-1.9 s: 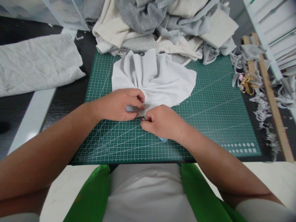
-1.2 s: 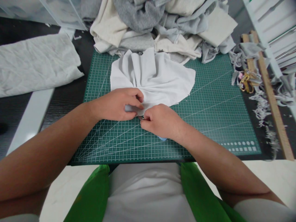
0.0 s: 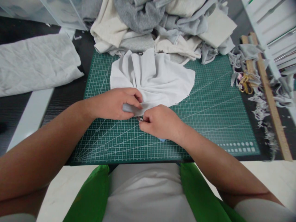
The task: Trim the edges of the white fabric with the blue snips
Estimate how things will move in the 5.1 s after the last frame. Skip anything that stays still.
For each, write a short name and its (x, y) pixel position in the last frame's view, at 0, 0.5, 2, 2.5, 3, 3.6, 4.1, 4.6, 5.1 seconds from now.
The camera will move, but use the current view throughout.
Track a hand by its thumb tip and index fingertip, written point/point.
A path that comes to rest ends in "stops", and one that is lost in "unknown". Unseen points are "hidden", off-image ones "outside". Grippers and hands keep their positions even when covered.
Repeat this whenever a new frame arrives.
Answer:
white fabric piece: (150, 81) (150, 81) (149, 81) (149, 81) (149, 81) (150, 82) (147, 83) (143, 82) (136, 77)
blue thread snips: (144, 120) (143, 119) (144, 123) (144, 122) (147, 121) (148, 109) (170, 98) (168, 90) (163, 103)
right hand: (141, 121)/(147, 127) (141, 121)/(146, 127) (137, 125)/(147, 126) (138, 125)/(148, 127) (140, 125)/(147, 128) (142, 112)/(145, 114) (162, 88)/(165, 93) (162, 82)/(163, 89) (160, 107)/(158, 104)

